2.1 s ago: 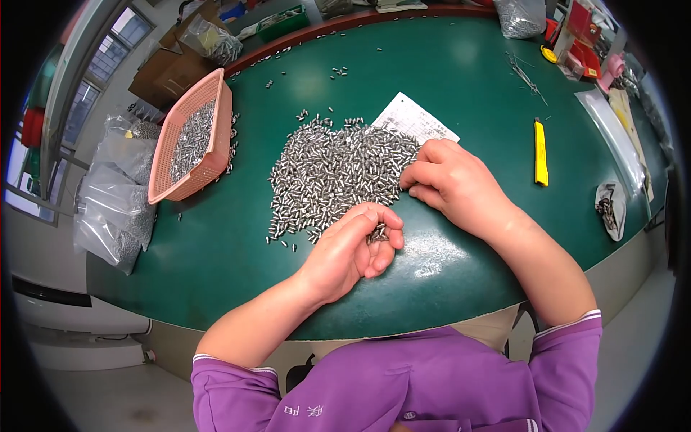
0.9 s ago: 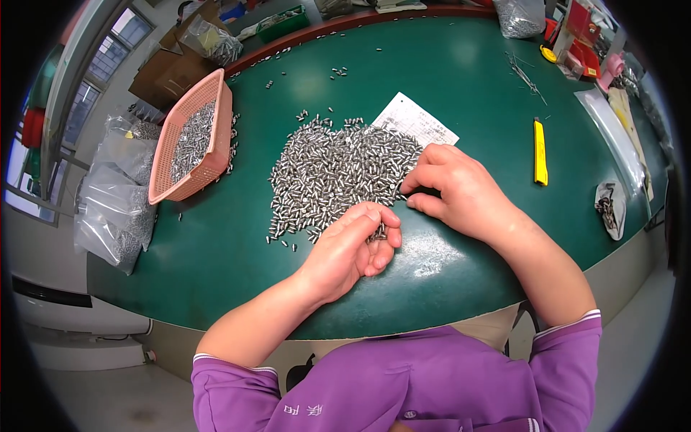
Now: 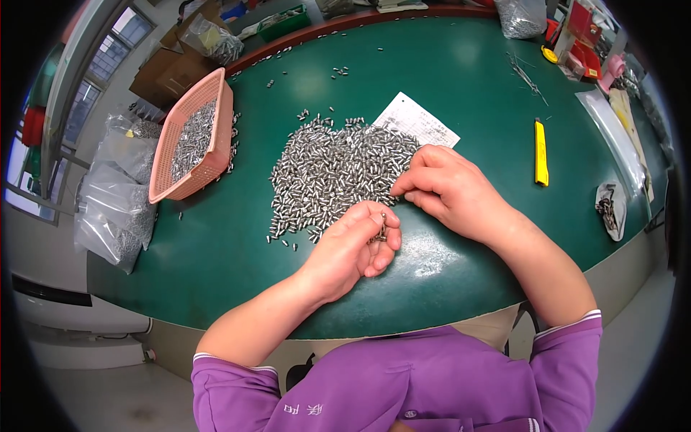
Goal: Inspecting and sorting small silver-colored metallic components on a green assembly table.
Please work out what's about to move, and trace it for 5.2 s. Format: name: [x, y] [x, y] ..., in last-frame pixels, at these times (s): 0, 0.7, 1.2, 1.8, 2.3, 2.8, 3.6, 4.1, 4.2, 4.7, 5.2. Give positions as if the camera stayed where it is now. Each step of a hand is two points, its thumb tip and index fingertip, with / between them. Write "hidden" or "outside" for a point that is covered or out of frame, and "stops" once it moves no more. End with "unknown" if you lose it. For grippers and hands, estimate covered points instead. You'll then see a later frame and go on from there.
handful of small silver metal parts: [379, 234] [378, 233] [377, 232] [370, 225] [375, 234] [368, 222] [376, 234] [379, 237] [380, 238] [377, 240] [372, 240]
small silver metal part: [401, 198] [393, 216] hidden hidden hidden hidden hidden hidden hidden hidden hidden
small silver metal part: hidden hidden hidden hidden [397, 202] [390, 217] hidden hidden hidden hidden hidden
right hand: [409, 199]/[404, 193] [404, 213]/[400, 206] [412, 203]/[404, 194] [398, 219]/[393, 210] [410, 204]/[406, 194] [395, 217]/[392, 212] [408, 207]/[406, 198] [401, 205]/[392, 196] [411, 186]/[400, 176] [415, 190]/[402, 172] [418, 189]/[410, 182]

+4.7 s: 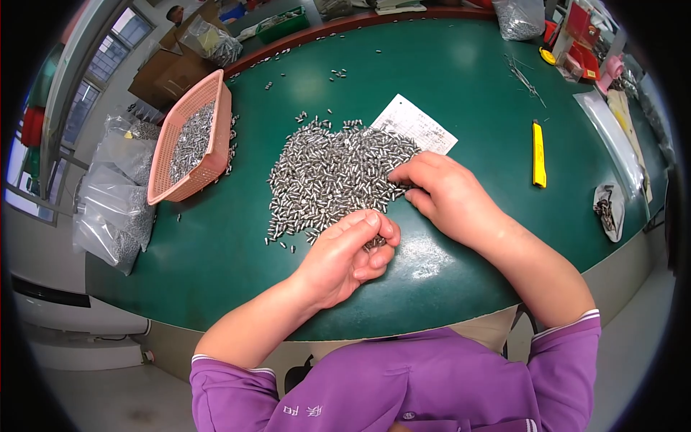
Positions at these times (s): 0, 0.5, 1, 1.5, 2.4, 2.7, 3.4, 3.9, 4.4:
handful of small silver metal parts: [375, 242] [370, 242] [373, 249] [373, 247] [375, 248] [374, 246] [366, 228] [367, 236] [373, 251]
small silver metal part: hidden hidden [393, 211] [382, 222] hidden hidden hidden hidden hidden
right hand: [413, 192]/[400, 175] [416, 192]/[408, 184] [405, 209]/[405, 201] [408, 207]/[402, 198] [405, 217]/[399, 207] [403, 221]/[400, 210] [396, 220]/[391, 211] [405, 214]/[400, 205] [397, 218]/[399, 206]

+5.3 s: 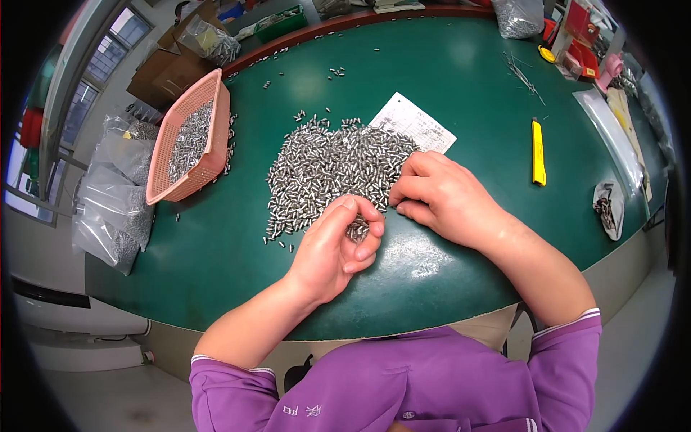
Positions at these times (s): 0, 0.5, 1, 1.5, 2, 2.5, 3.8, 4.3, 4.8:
handful of small silver metal parts: [357, 228] [372, 248] [372, 246] [369, 244] [358, 225] [170, 99] hidden hidden hidden
small silver metal part: hidden hidden hidden hidden hidden hidden hidden [411, 198] [395, 222]
left hand: [349, 200]/[372, 214] [377, 214]/[388, 220] [381, 216]/[391, 224] [375, 211]/[387, 219] [356, 203]/[368, 202] [137, 75]/[155, 97] [385, 242]/[391, 197] [365, 232]/[378, 212] [385, 239]/[391, 227]
right hand: [407, 208]/[403, 200] [398, 213]/[400, 202] [400, 190]/[394, 184] [401, 217]/[387, 208] [403, 194]/[398, 189] [396, 202]/[392, 196] [412, 191]/[401, 182] [425, 195]/[418, 187] [406, 218]/[399, 212]

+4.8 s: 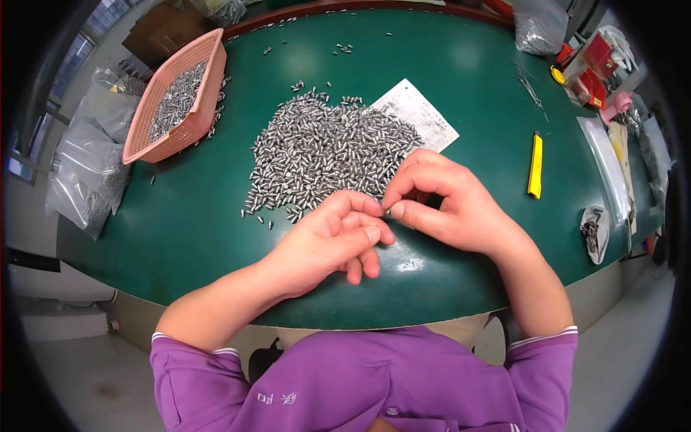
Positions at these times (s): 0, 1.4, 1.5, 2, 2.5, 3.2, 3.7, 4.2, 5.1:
small silver metal part: [388, 212] [367, 213] hidden hidden hidden hidden hidden hidden hidden
small silver metal part: hidden hidden hidden hidden [392, 199] [381, 207] [382, 205] [362, 210] hidden
left hand: [375, 228]/[382, 216] [363, 206]/[382, 219] [362, 204]/[382, 216] [377, 221]/[384, 213] [361, 206]/[381, 214] stops
right hand: [399, 208]/[394, 202] [411, 192]/[410, 180] [411, 195]/[412, 184] [388, 217]/[386, 209] [406, 199]/[404, 191] [392, 208]/[389, 196] [393, 207]/[392, 197] [390, 213]/[386, 202] [391, 203]/[386, 193]

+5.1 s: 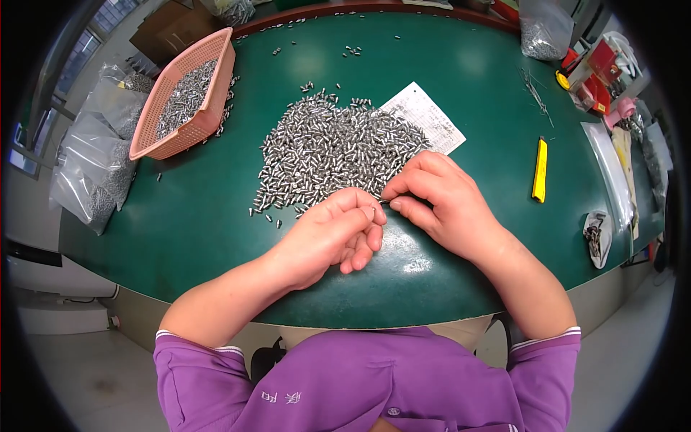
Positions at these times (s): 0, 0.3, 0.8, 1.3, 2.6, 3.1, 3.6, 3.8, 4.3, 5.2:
handful of small silver metal parts: hidden hidden hidden hidden [363, 234] [368, 234] [366, 227] [365, 224] [363, 218] [358, 223]
small silver metal part: hidden hidden hidden [397, 200] [377, 214] hidden hidden hidden hidden hidden
small silver metal part: hidden hidden hidden hidden hidden hidden [393, 204] [393, 211] [383, 219] hidden
left hand: [371, 211]/[379, 218] [367, 205]/[378, 215] [373, 212]/[381, 217] [370, 208]/[381, 218] [371, 209]/[385, 220] [370, 207]/[386, 221] [374, 212]/[385, 222] [375, 213]/[386, 222] [381, 220]/[385, 226] [381, 221]/[387, 223]
right hand: [398, 204]/[393, 194] [400, 207]/[398, 198] [397, 204]/[394, 194] [408, 203]/[408, 194] [416, 187]/[412, 178] [415, 197]/[414, 188] [409, 208]/[407, 199] [406, 211]/[403, 202] [401, 209]/[396, 200] [393, 222]/[390, 212]

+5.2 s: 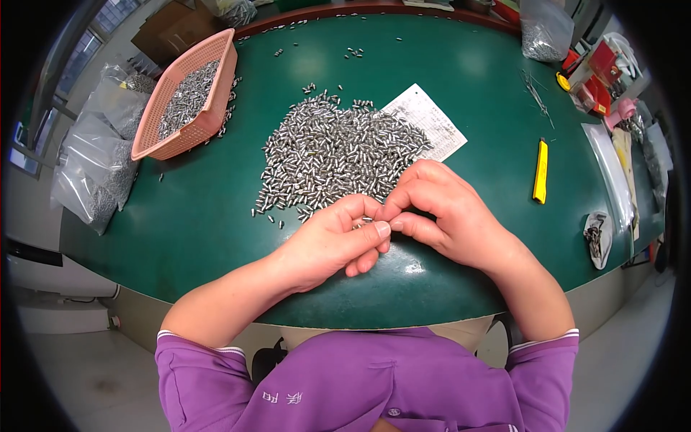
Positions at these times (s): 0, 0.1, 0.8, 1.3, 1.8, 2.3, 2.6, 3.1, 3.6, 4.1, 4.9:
handful of small silver metal parts: [360, 224] [360, 222] [367, 238] [365, 232] [362, 225] [360, 219] [360, 218] [359, 217] [359, 215] hidden hidden
small silver metal part: hidden hidden hidden hidden [405, 192] [385, 219] [381, 215] [380, 212] [382, 216] hidden hidden
left hand: [383, 222]/[388, 224] [383, 222]/[387, 226] [372, 210]/[390, 225] unknown
right hand: [395, 223]/[392, 213] [397, 219]/[391, 210] [424, 188]/[423, 180] [423, 191]/[423, 182] [414, 197]/[417, 185] [397, 211]/[388, 204] [408, 212]/[390, 204] [410, 207]/[393, 199] [428, 175]/[423, 168] [403, 211]/[387, 201] [399, 194]/[390, 183]

